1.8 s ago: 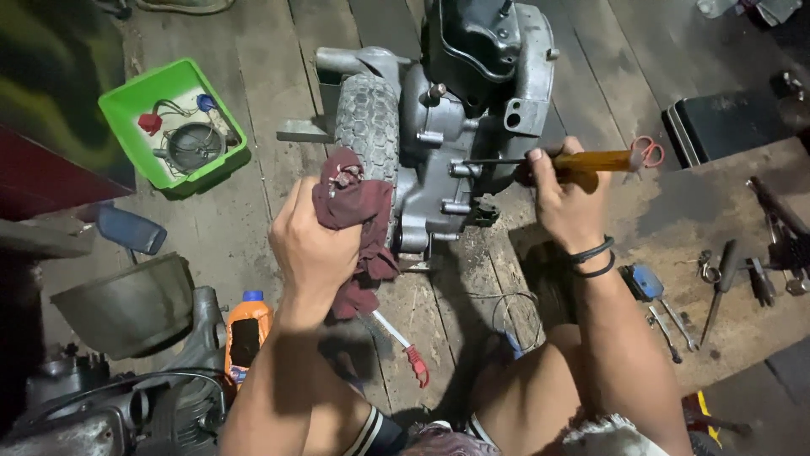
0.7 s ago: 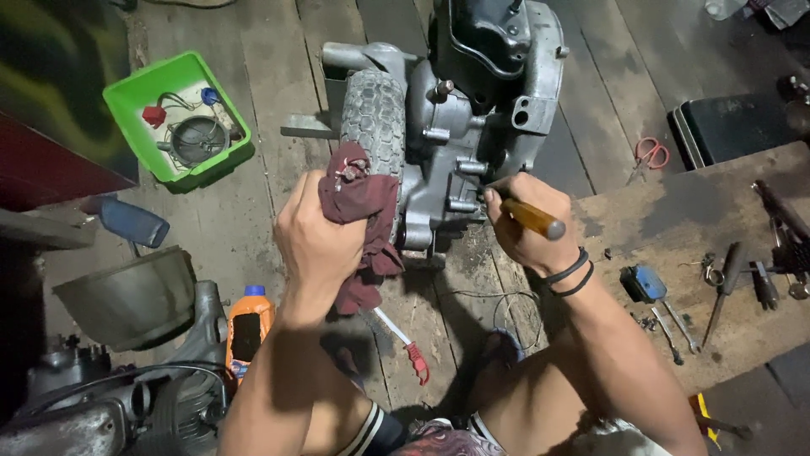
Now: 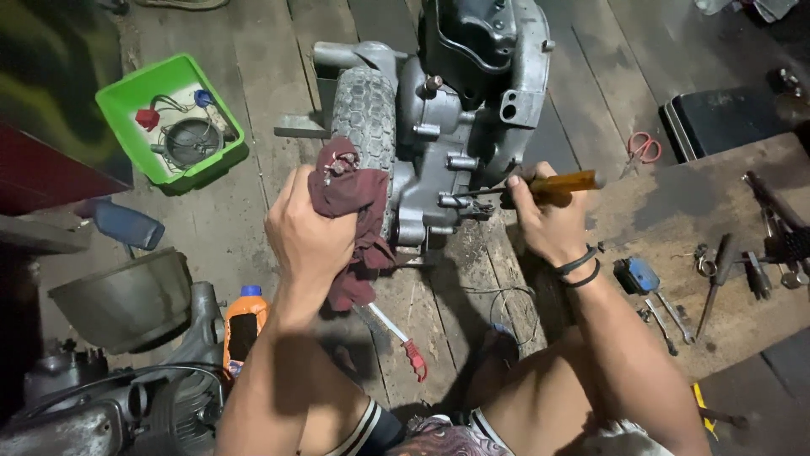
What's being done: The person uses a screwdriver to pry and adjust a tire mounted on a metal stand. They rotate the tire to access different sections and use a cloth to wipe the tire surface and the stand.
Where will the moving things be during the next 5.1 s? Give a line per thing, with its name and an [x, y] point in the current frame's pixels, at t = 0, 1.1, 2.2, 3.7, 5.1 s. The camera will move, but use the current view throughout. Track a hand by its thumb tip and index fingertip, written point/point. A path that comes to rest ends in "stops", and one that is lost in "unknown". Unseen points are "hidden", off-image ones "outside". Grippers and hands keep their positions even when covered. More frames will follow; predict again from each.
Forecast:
amber-handled screwdriver: [532, 186] [485, 219] [510, 165] [498, 138] [555, 185]
maroon cloth: [356, 206] [351, 207] [350, 207] [347, 204] [386, 238]
left hand: [351, 174]/[330, 198] [351, 176]/[331, 194] [351, 175]/[328, 194] [343, 174]/[324, 191] [400, 209]/[384, 213]
right hand: [517, 177]/[523, 196] [469, 210]/[479, 217] [486, 179]/[498, 178] [476, 159]/[487, 161] [583, 169]/[560, 177]

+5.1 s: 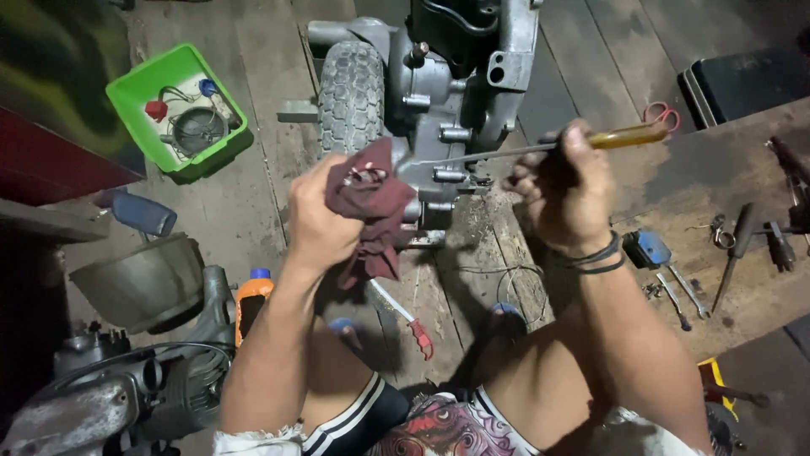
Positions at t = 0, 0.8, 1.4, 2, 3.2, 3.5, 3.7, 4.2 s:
amber-handled screwdriver: [547, 147] [477, 242] [449, 253] [435, 269] [445, 258] [438, 242] [439, 248] [436, 250]
maroon cloth: [372, 206] [337, 178] [334, 170] [336, 182] [334, 180] [332, 158] [329, 163] [331, 167]
left hand: [384, 177]/[368, 182] [327, 140]/[312, 157] [323, 138]/[313, 156] [321, 136]/[313, 157] [323, 125]/[309, 148] [327, 121]/[310, 145] [322, 123]/[307, 147] [322, 128]/[309, 148]
right hand: [574, 128]/[553, 139] [467, 237]/[478, 236] [441, 249]/[447, 247] [433, 263]/[434, 256] [441, 248]/[438, 235] [436, 250]/[432, 237] [438, 252]/[430, 236] [431, 249]/[427, 237]

